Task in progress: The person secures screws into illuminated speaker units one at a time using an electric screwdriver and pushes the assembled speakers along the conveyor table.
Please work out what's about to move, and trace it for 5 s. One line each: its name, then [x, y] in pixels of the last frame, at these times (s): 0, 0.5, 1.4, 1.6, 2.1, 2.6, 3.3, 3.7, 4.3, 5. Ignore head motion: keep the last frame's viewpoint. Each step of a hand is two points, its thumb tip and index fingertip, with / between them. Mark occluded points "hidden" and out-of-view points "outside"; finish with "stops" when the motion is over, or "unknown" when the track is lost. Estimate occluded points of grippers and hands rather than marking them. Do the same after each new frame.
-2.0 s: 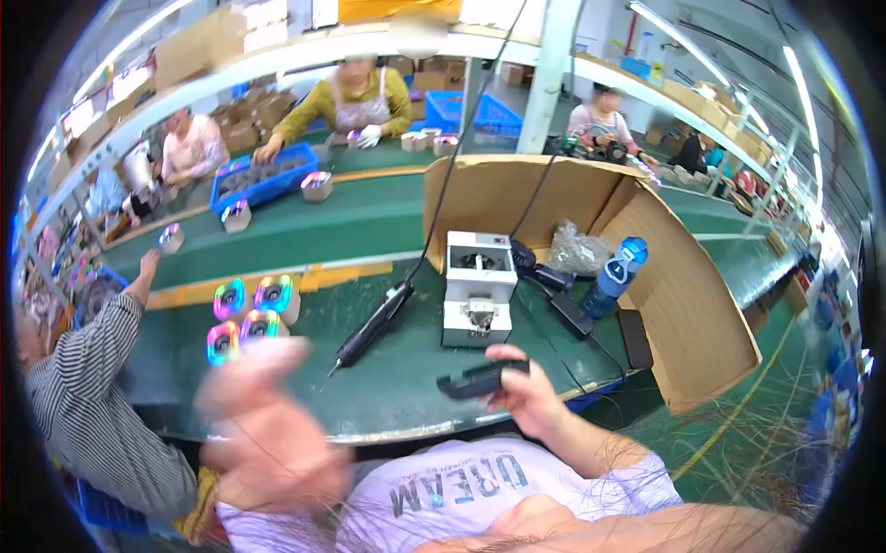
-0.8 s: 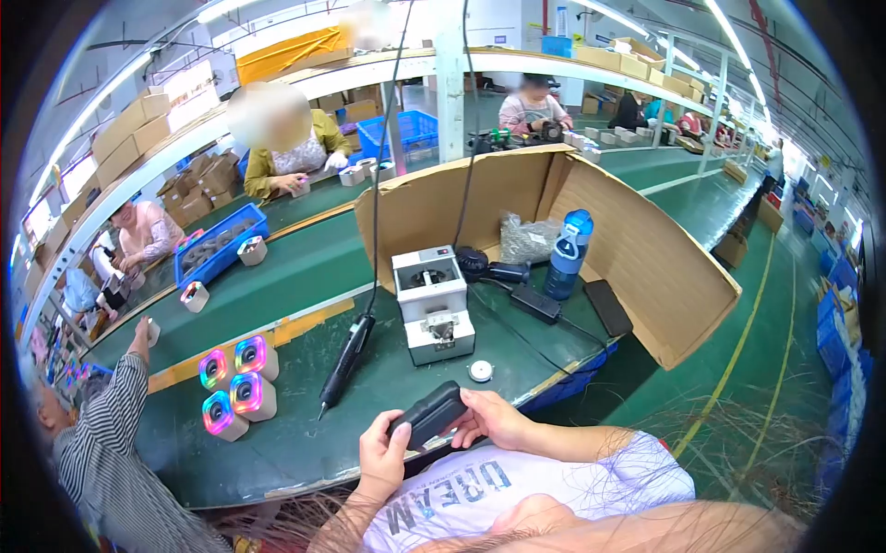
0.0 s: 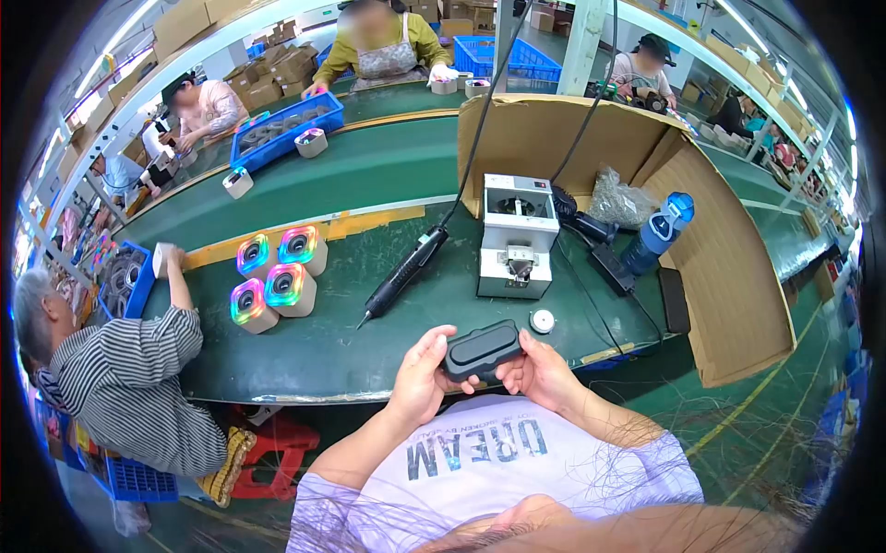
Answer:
black plastic case: [483, 350] [494, 339] [461, 320] [363, 137] outside hidden hidden hidden hidden hidden
black electric screwdriver: [406, 274] [406, 274] [406, 274] [406, 274] [406, 274] [406, 274] [406, 274] [406, 274] [415, 262] [496, 310]
left hand: [440, 337]/[456, 333] [437, 333]/[452, 326] [449, 343]/[452, 330] [353, 178]/[342, 168] outside outside [352, 552]/[221, 251] outside/[128, 534] [401, 292]/[392, 268] [464, 338]/[476, 342]
right hand: [527, 330]/[502, 349] [536, 322]/[513, 339] [504, 314]/[488, 327] [489, 331]/[477, 341] [527, 300]/[514, 306] [509, 305]/[497, 310] outside/[419, 455] [526, 532]/[537, 532] [441, 379]/[439, 365] [491, 338]/[452, 299]

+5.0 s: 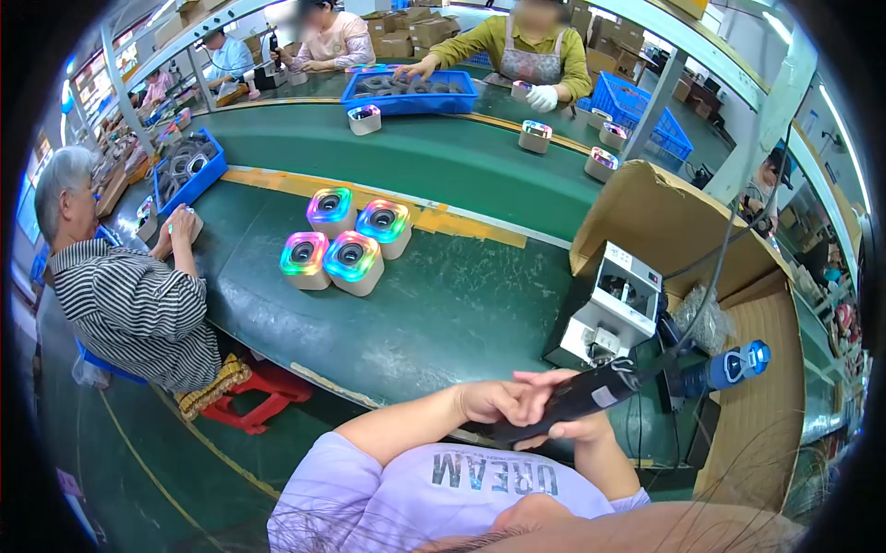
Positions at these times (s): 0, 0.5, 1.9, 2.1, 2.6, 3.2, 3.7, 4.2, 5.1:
black electric screwdriver: [570, 401] [582, 410] [662, 314] [661, 326] [652, 349] [637, 331] [629, 325] [628, 339] [665, 360]
rainbow-lit cube speaker: [383, 227] [390, 228] [536, 391] [537, 390] [537, 391] [537, 391] [537, 391] [537, 391] [539, 382]
left hand: [528, 416]/[535, 423] [408, 228]/[386, 194] [528, 422]/[539, 381] [524, 421]/[537, 380] [524, 419]/[540, 379] [523, 418]/[531, 386] [525, 416]/[527, 396] [524, 418]/[523, 399] [531, 415]/[529, 393]
right hand: [558, 435]/[537, 376] [545, 421]/[569, 372] [652, 307]/[647, 293] [670, 316]/[655, 297] [651, 361]/[643, 316] [626, 345]/[618, 302] [608, 342]/[602, 304] [602, 356]/[597, 317] [674, 369]/[661, 326]

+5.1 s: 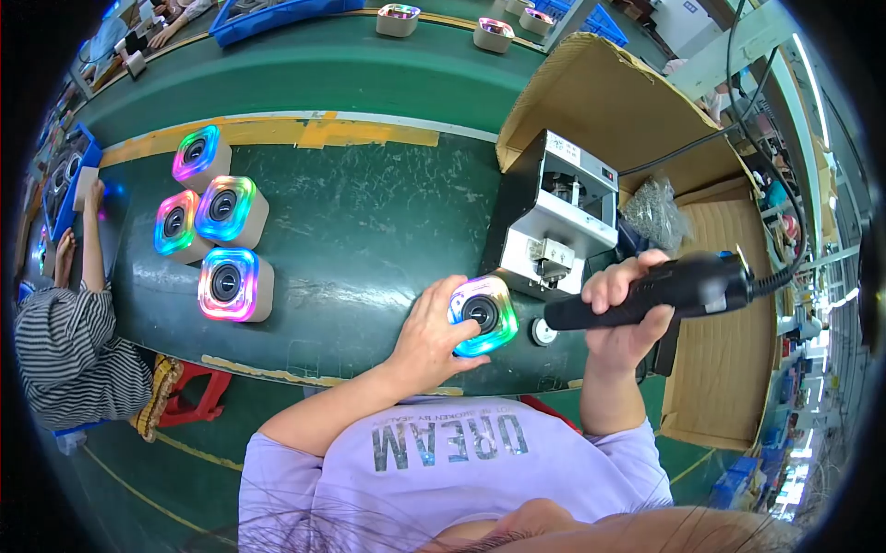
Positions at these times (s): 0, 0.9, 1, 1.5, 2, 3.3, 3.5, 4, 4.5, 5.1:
black electric screwdriver: [651, 294] [670, 264] [666, 250] [646, 306] [617, 321] [637, 313] [672, 287] [645, 263] [598, 273] [643, 241]
rainbow-lit cube speaker: [482, 315] [474, 322] [477, 320] [470, 306] [470, 307] [373, 140] stops
rainbow-lit cube speaker: [235, 286] [235, 286] [235, 286] [235, 286] [235, 286] [362, 300] [460, 326] [475, 330] [475, 331] [467, 307]
left hand: [479, 359]/[471, 334] [456, 371]/[455, 326] [463, 365]/[461, 329] [471, 346]/[464, 305] [472, 346]/[464, 310] [375, 339]/[349, 288] [450, 368]/[459, 312] [466, 368]/[478, 318] [467, 367]/[465, 340] [474, 350]/[460, 322]
right hand: [672, 317]/[645, 251] [682, 275]/[668, 220] [680, 261]/[665, 209] [676, 334]/[647, 263] [617, 362]/[602, 290] [639, 335]/[618, 280] [683, 311]/[663, 247] [666, 278]/[628, 228] [571, 313]/[550, 255] [646, 246]/[631, 213]

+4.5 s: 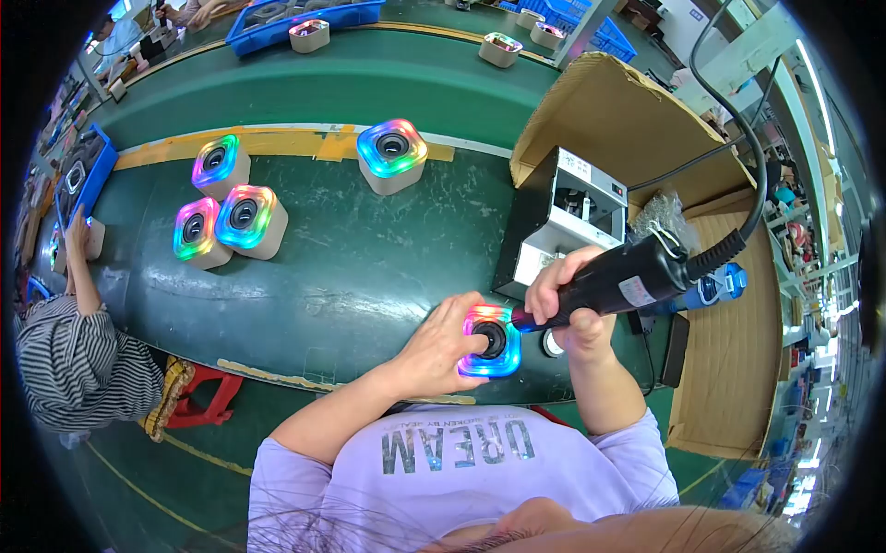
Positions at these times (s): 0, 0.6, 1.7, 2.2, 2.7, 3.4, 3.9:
black electric screwdriver: [606, 286] [650, 255] [666, 284] [653, 286] [625, 336] [594, 315] [555, 320]
rainbow-lit cube speaker: [489, 341] [482, 319] [480, 327] [485, 322] [486, 321] [377, 229] [380, 101]
left hand: [481, 376]/[479, 350] [487, 360]/[475, 333] [466, 373]/[465, 322] [482, 357]/[475, 320] [484, 356]/[475, 321] [400, 258]/[373, 227] [399, 172]/[374, 125]
right hand: [581, 323]/[562, 269] [652, 260]/[638, 229] [679, 300]/[657, 237] [670, 297]/[639, 250] [627, 369]/[611, 308] [563, 338]/[563, 280] [530, 343]/[528, 293]

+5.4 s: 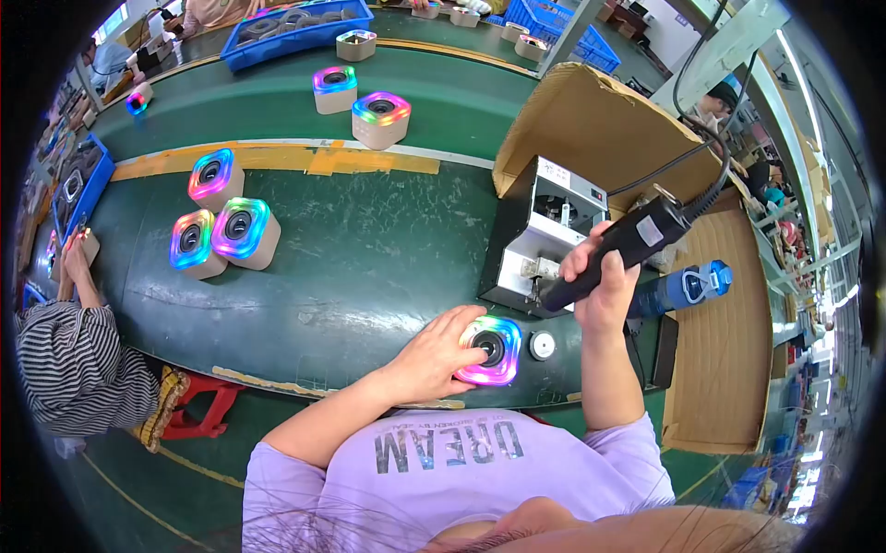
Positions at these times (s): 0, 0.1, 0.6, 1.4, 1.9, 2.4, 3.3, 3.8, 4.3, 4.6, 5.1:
black electric screwdriver: [617, 253] [623, 267] [601, 290] [620, 256] [624, 251] [615, 322] [637, 274] [620, 268] [635, 317] [673, 243] [628, 259]
rainbow-lit cube speaker: [489, 350] [489, 350] [489, 351] [474, 331] stops
left hand: [470, 381]/[478, 361] [470, 379]/[477, 358] [475, 383]/[477, 359] [470, 376]/[466, 342] [472, 375]/[468, 349] stops
right hand: [616, 259]/[597, 229] [632, 276]/[604, 240] [595, 316]/[573, 268] [621, 263]/[606, 230] [626, 252]/[611, 226] [631, 352]/[605, 286] [652, 283]/[629, 244] [627, 269]/[604, 242] [660, 343]/[633, 276] [659, 251]/[674, 192] [623, 266]/[609, 235]

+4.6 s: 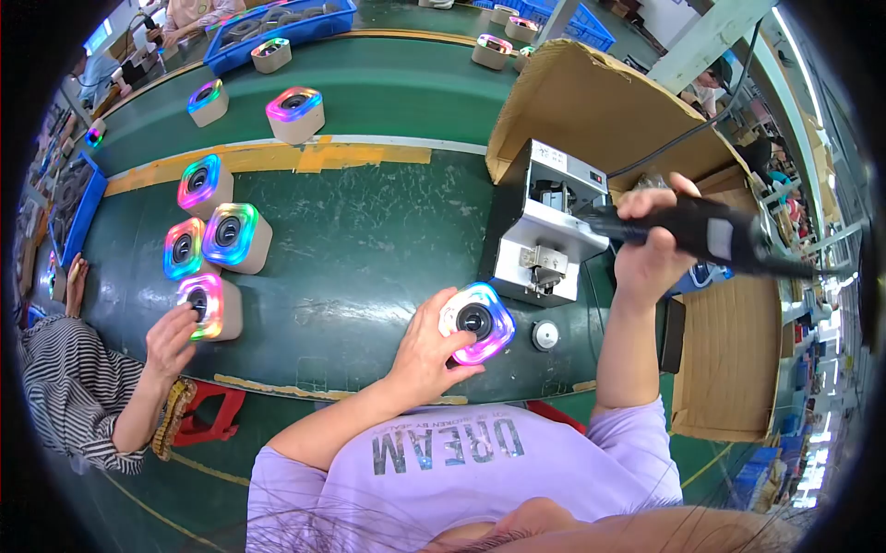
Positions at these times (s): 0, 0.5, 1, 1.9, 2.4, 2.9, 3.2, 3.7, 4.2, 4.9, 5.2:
black electric screwdriver: [678, 229] [631, 247] [632, 310] [658, 256] [638, 284] [607, 306] [590, 312] [559, 297] [526, 310] [516, 320] [514, 322]
rainbow-lit cube speaker: [476, 324] [476, 322] [475, 323] [470, 326] [458, 315] [457, 316] [457, 314] [381, 192] [317, 111] stops
rainbow-lit cube speaker: [237, 238] [237, 238] [237, 238] [237, 238] [237, 238] [237, 238] [237, 238] [237, 238] [237, 236] [250, 240] [271, 243]
left hand: [477, 370]/[472, 341] [478, 370]/[472, 343] [479, 369]/[472, 341] [454, 371]/[455, 335] [465, 354]/[452, 305] [464, 354]/[454, 302] [464, 354]/[451, 324] [359, 222]/[348, 188] [253, 235]/[226, 229] [268, 247]/[250, 238] [286, 253]/[272, 245]
right hand: [664, 240]/[677, 173] [625, 255]/[609, 221] [645, 340]/[617, 272] [669, 266]/[648, 218] [661, 306]/[623, 247] [614, 339]/[586, 279] [564, 358]/[540, 296] [544, 317]/[536, 262] [493, 339]/[494, 285] [487, 344]/[491, 287] [482, 348]/[489, 292]

